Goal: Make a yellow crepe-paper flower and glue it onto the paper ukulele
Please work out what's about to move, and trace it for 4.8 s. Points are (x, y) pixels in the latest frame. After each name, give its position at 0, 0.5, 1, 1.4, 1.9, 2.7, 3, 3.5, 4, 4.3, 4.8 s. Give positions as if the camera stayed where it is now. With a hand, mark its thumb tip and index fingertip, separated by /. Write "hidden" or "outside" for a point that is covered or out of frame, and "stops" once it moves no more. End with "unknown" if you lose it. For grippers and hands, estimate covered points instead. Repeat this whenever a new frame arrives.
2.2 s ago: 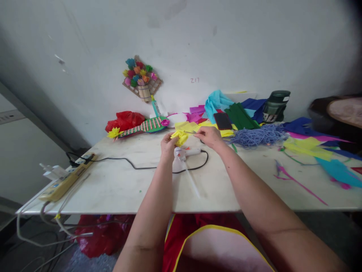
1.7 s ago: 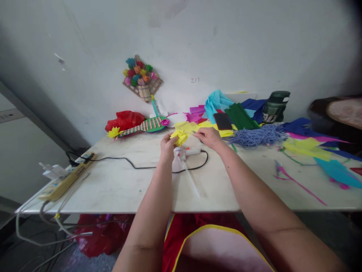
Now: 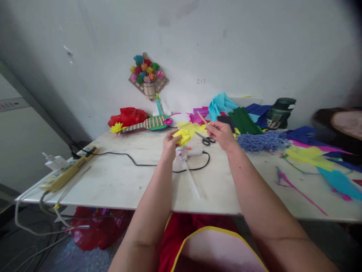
yellow crepe-paper flower: (182, 136) (192, 140) (192, 143) (192, 145) (187, 142) (190, 144) (190, 143) (190, 141) (190, 133) (189, 134) (186, 140)
thin wooden stick: (204, 121) (204, 123) (204, 132) (194, 137) (195, 133) (192, 139) (191, 140) (196, 129) (206, 123) stops
left hand: (182, 137)/(179, 131) (190, 144)/(188, 133) (190, 146)/(191, 134) (191, 147)/(193, 136) (183, 143)/(183, 134) (191, 148)/(192, 135) (191, 147)/(192, 134) (191, 146)/(188, 130) (192, 142)/(184, 128) (189, 140)/(184, 130) (186, 142)/(187, 132)
right hand: (206, 125)/(208, 132) (201, 129)/(202, 136) (197, 137)/(199, 139) (196, 140)/(195, 139) (199, 133)/(201, 135) (195, 141)/(191, 140) (195, 141)/(191, 141) (197, 136)/(195, 138) (198, 132)/(197, 133) (195, 132)/(197, 134) (206, 128)/(211, 133)

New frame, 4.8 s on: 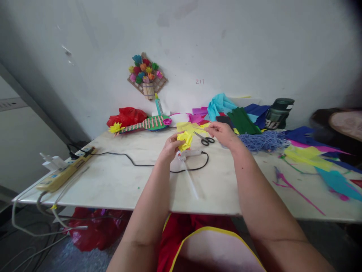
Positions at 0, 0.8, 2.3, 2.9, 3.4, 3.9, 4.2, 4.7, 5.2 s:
yellow crepe-paper flower: (185, 140) (183, 145) (182, 147) (182, 147) (182, 145) (185, 144) (186, 143) (184, 140) (179, 137)
thin wooden stick: (205, 125) (200, 138) (198, 141) (197, 144) (198, 141) (200, 135) (192, 134) (195, 130) (186, 134)
left hand: (185, 142)/(186, 132) (181, 146)/(189, 135) (179, 147)/(189, 139) (180, 148)/(190, 139) (181, 147)/(188, 137) (185, 145)/(188, 135) (187, 145)/(188, 136) (184, 141)/(183, 131) (180, 136)/(173, 128)
right hand: (205, 129)/(210, 133) (204, 137)/(210, 139) (201, 141)/(205, 141) (199, 144)/(203, 146) (204, 141)/(207, 143) (199, 136)/(203, 138) (191, 141)/(194, 140) (195, 134)/(200, 139) (187, 141)/(192, 144)

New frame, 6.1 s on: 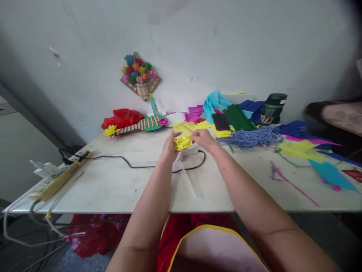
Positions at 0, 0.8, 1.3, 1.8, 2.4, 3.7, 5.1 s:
thin wooden stick: (190, 130) (191, 129) (193, 127) (196, 128) (195, 138) (211, 133) (215, 132)
left hand: (173, 130)/(181, 133) (173, 132)/(177, 133) (183, 134)/(186, 133) (183, 143)/(182, 135) (182, 141)/(181, 134) (183, 138)/(181, 132) (185, 137)/(181, 131)
right hand: (191, 137)/(195, 140) (189, 135)/(193, 142) (193, 137)/(193, 138) (193, 128)/(194, 134) (198, 137)/(199, 139) (195, 137)/(196, 137) (194, 139)/(188, 138)

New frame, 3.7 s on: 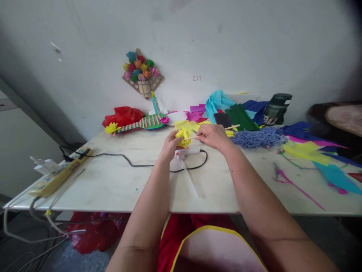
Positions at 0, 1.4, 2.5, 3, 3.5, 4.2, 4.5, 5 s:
thin wooden stick: (214, 132) (218, 132) (219, 137) (219, 137) (218, 137) (218, 137) (220, 140) (221, 141)
right hand: (197, 136)/(198, 136) (196, 138)/(190, 137) (196, 140)/(185, 140) stops

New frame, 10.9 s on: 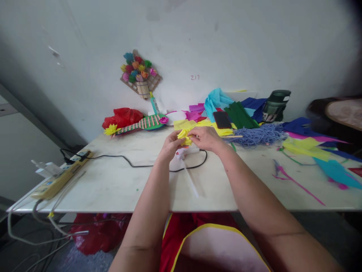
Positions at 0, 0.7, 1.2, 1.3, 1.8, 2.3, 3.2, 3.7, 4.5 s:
yellow crepe-paper flower: (185, 136) (184, 136) (184, 136) (184, 136) (178, 133) (174, 131) (169, 131) (170, 131) (174, 131)
thin wooden stick: (223, 137) (222, 133) (223, 133) (223, 133) (228, 133) (227, 144) (222, 147) hidden hidden
white hot glue gun: (187, 151) (187, 151) (187, 151) (187, 151) (187, 151) (187, 151) (183, 150) (202, 125) (197, 128)
left hand: (187, 140)/(185, 132) (185, 139)/(184, 133) (184, 138)/(183, 132) (184, 139)/(183, 133) (178, 136)/(177, 130) (174, 134)/(172, 127) (170, 134)/(167, 127) (171, 134)/(168, 127) (175, 135)/(171, 128)
right hand: (193, 137)/(187, 136) (190, 136)/(188, 137) (190, 136)/(189, 136) (191, 135)/(190, 137) (198, 129)/(197, 130) (208, 143)/(205, 143) (185, 152)/(187, 148) (198, 133)/(200, 134) (193, 138)/(196, 138)

